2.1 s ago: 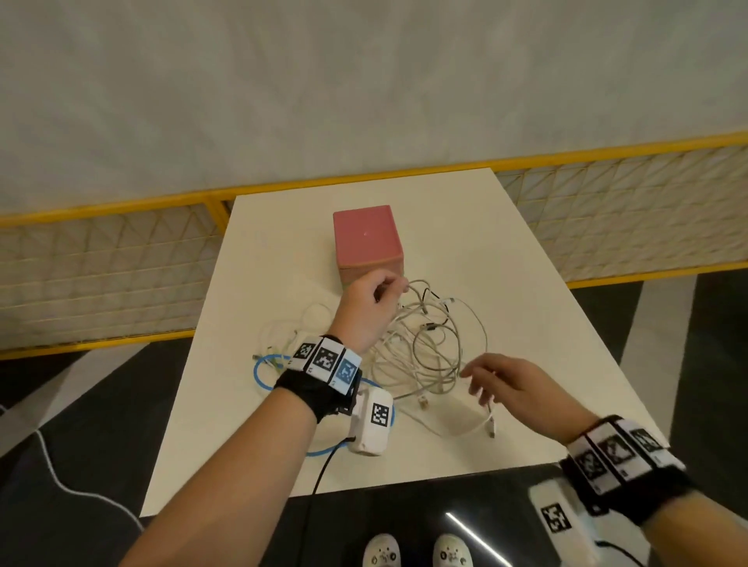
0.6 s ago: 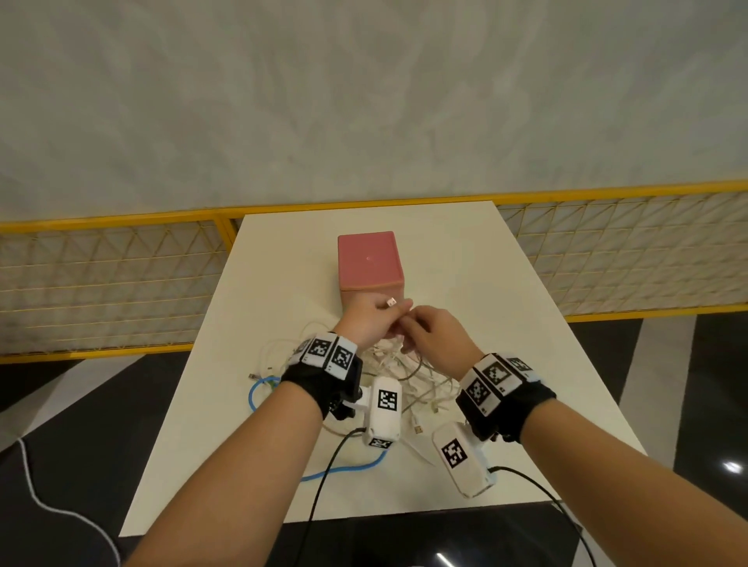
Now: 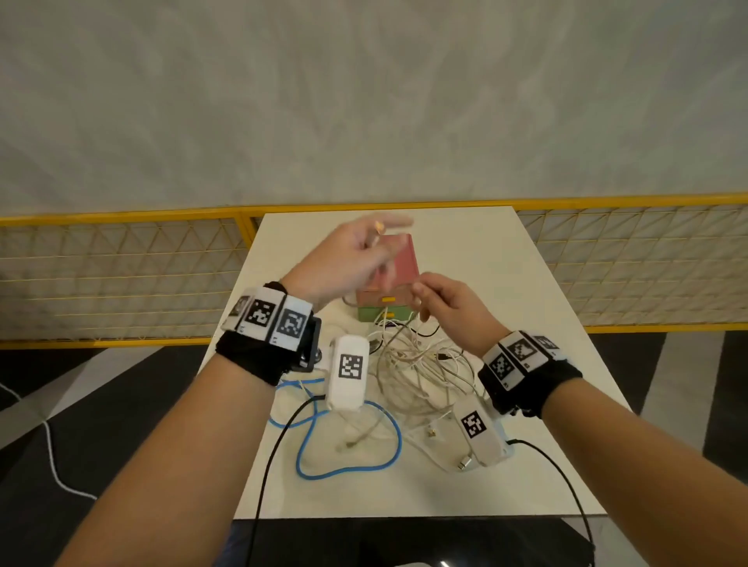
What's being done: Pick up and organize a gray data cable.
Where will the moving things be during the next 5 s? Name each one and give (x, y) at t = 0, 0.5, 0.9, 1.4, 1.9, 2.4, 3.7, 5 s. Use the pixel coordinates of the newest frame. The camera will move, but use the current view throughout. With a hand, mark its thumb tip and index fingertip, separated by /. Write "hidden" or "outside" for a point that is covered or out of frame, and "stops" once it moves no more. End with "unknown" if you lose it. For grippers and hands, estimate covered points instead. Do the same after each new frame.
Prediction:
gray data cable: (407, 321) (417, 277) (458, 329) (465, 336) (461, 340) (434, 319) (357, 445) (357, 436)
left hand: (404, 236)/(413, 229) (346, 209)/(351, 202) (360, 224)/(366, 242) (396, 242)/(399, 260) (431, 266)/(423, 287) (434, 285)/(426, 297) (355, 221)/(375, 247) (359, 273)/(384, 307)
right hand: (415, 287)/(408, 301) (425, 285)/(424, 305) (439, 284)/(435, 305) (442, 280)/(441, 301) (435, 279)/(431, 300) (438, 292)/(435, 311) (398, 392)/(391, 393) (455, 461)/(432, 451)

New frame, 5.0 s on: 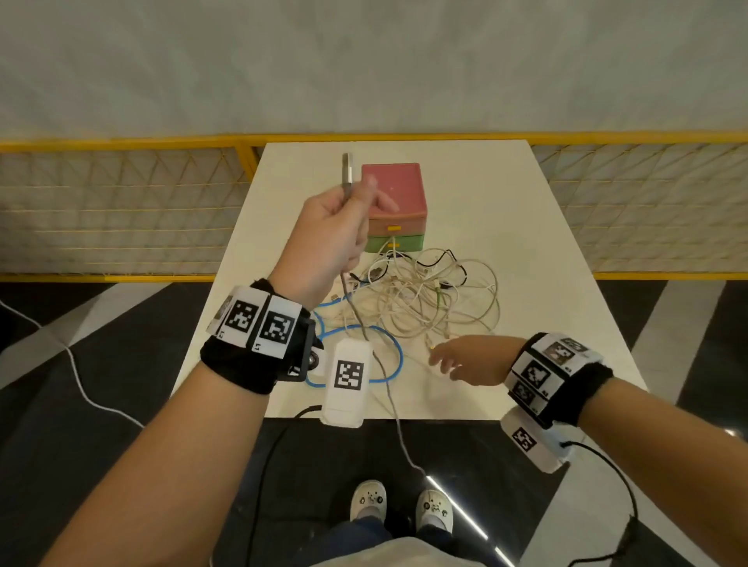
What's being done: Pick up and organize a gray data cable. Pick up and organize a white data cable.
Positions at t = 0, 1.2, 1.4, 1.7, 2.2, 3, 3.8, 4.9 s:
gray data cable: (363, 331) (395, 339) (402, 327) (407, 310) (359, 258) (367, 394) (376, 392) (365, 398)
white data cable: (427, 341) (438, 358) (453, 353) (452, 339) (444, 276) (449, 248) (460, 239) (486, 199)
left hand: (368, 175)/(392, 212) (432, 248)/(437, 284) (437, 230)/(448, 253) (425, 199)/(441, 204) (351, 109)/(372, 167) (426, 204)/(453, 167) (417, 191)/(439, 189) (416, 162)/(415, 150)
right hand: (452, 370)/(431, 363) (438, 253)/(446, 249) (457, 237)/(451, 246) (427, 260)/(418, 282) (438, 270)/(433, 286) (455, 226)/(454, 252) (463, 202)/(459, 227) (476, 227)/(475, 249)

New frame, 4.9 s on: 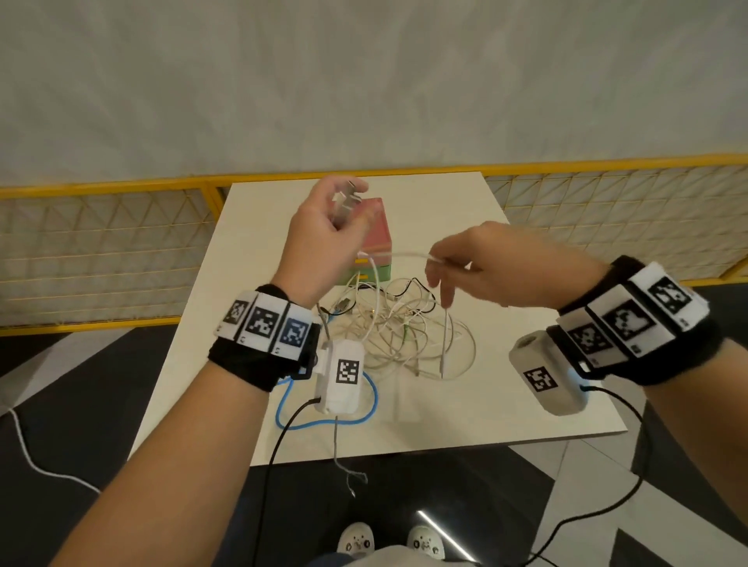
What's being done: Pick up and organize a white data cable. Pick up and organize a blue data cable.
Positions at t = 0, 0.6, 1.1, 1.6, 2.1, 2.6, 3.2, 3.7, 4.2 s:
gray data cable: (335, 438) (398, 399) (442, 420) (402, 388) (325, 365) (266, 401) (285, 499) (311, 442) (315, 444)
white data cable: (409, 255) (445, 462) (447, 422) (407, 395) (335, 367) (268, 402) (278, 496) (311, 446) (313, 448)
blue data cable: (327, 419) (327, 419) (327, 419) (327, 419) (327, 419) (285, 377) (319, 287) (385, 322) (367, 328)
left hand: (371, 204)/(369, 192) (417, 242)/(451, 292) (408, 250)/(407, 292) (362, 205)/(375, 268) (293, 220)/(302, 270) (281, 292)/(285, 334) (304, 319)/(311, 343) (355, 258)/(357, 280) (346, 240)/(349, 258)
right hand: (431, 261)/(433, 281) (391, 327)/(390, 341) (395, 310)/(393, 341) (375, 314)/(377, 340) (389, 391)/(355, 370) (338, 427)/(335, 410) (377, 258)/(378, 262) (363, 271)/(347, 261) (377, 260)/(370, 267)

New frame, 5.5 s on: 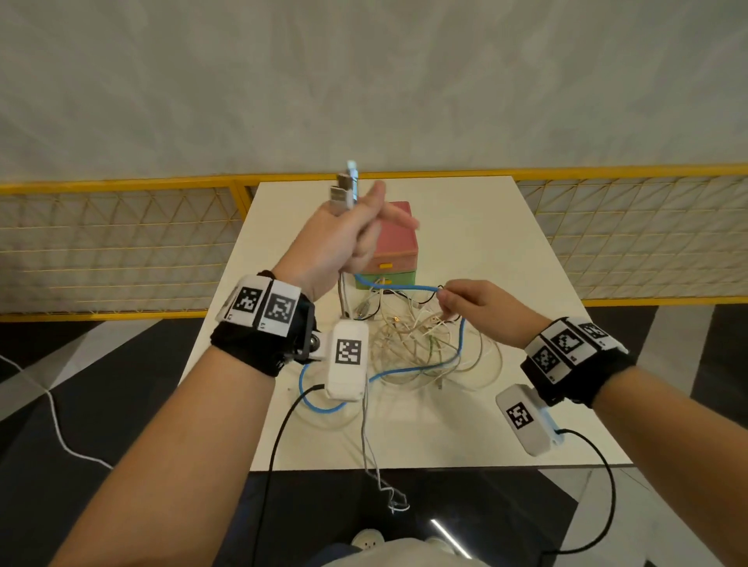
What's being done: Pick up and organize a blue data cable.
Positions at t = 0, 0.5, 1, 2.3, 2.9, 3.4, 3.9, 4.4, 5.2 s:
gray data cable: (365, 415) (357, 435) (351, 438) (342, 422) (343, 448) (381, 372) (460, 413) (469, 398) (435, 367)
white data cable: (366, 421) (353, 441) (348, 444) (344, 427) (342, 454) (379, 372) (463, 420) (465, 398) (437, 377)
blue data cable: (450, 339) (457, 259) (396, 305) (393, 143) (418, 224) (437, 441) (495, 500) (450, 448) (425, 335)
left hand: (380, 184)/(415, 217) (392, 197)/(402, 209) (431, 234)/(430, 263) (321, 163)/(334, 191) (375, 208)/(389, 231) (422, 230)/(470, 275) (468, 246)/(480, 222) (449, 209)/(459, 207) (366, 164)/(366, 216)
right hand: (439, 292)/(447, 315) (453, 263)/(450, 280) (431, 245)/(431, 270) (453, 186)/(441, 208) (429, 304)/(434, 297) (435, 353)/(435, 365) (426, 317)/(418, 340) (428, 281)/(422, 307) (418, 332)/(414, 339)

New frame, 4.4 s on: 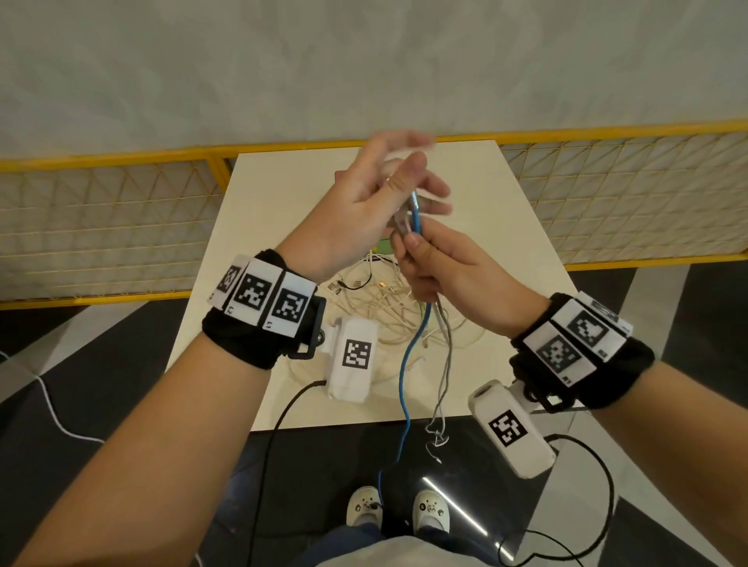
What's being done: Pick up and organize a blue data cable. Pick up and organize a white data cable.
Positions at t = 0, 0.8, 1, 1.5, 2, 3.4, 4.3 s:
gray data cable: (446, 339) (417, 319) (382, 296) (338, 333) (328, 345) (348, 291) (327, 396)
white data cable: (443, 339) (420, 327) (379, 296) (340, 333) (330, 344) (352, 290) (325, 396)
blue data cable: (413, 341) (402, 280) (373, 283) (348, 332) (338, 344) (360, 296) (323, 396)
white data cable: (386, 310) (386, 310) (386, 310) (386, 310) (369, 293) (374, 217) (366, 253)
left hand: (423, 156)/(434, 156) (340, 116)/(343, 169) (318, 103)/(326, 156) (370, 229)/(381, 251) (359, 254)/(358, 282) (366, 177)/(381, 195) (387, 177)/(389, 225)
right hand: (406, 232)/(401, 257) (402, 291)/(399, 298) (391, 349)/(391, 349) (399, 379)/(386, 366) (380, 353)/(378, 353) (386, 248)/(381, 262) (384, 183)/(388, 191)

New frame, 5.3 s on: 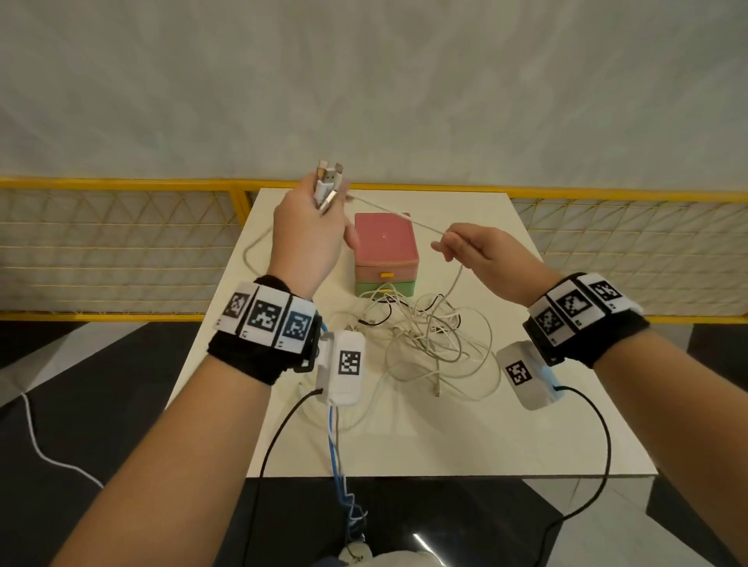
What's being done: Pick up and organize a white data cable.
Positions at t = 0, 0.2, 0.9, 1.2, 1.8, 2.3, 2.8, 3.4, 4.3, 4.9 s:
gray data cable: (337, 427) (341, 432) (340, 419) (346, 431) (351, 427) (371, 349) (442, 391) (486, 417) (476, 405) (472, 400)
white data cable: (333, 427) (338, 432) (330, 419) (339, 431) (343, 427) (366, 348) (439, 391) (488, 422) (473, 407) (466, 399)
blue data cable: (333, 433) (337, 438) (329, 419) (338, 431) (343, 438) (369, 343) (439, 391) (482, 430) (470, 410) (462, 412)
white data cable: (438, 234) (439, 268) (407, 206) (433, 263) (401, 271) (420, 480) (510, 476) (501, 440) (482, 430) (470, 430)
left hand: (344, 174)/(350, 189) (424, 214)/(423, 221) (326, 153)/(333, 169) (432, 226)/(435, 219) (413, 204)/(414, 231) (423, 208)/(434, 271) (493, 256)/(502, 310) (466, 224)/(501, 283) (472, 259)/(486, 232) (509, 282)/(503, 291)
right hand: (444, 235)/(446, 262) (425, 221)/(431, 245) (460, 241)/(466, 267) (433, 225)/(434, 246) (457, 232)/(450, 234) (444, 350)/(443, 360) (447, 329)/(419, 319) (455, 315)/(455, 349) (461, 313)/(456, 346) (447, 301)/(447, 327)

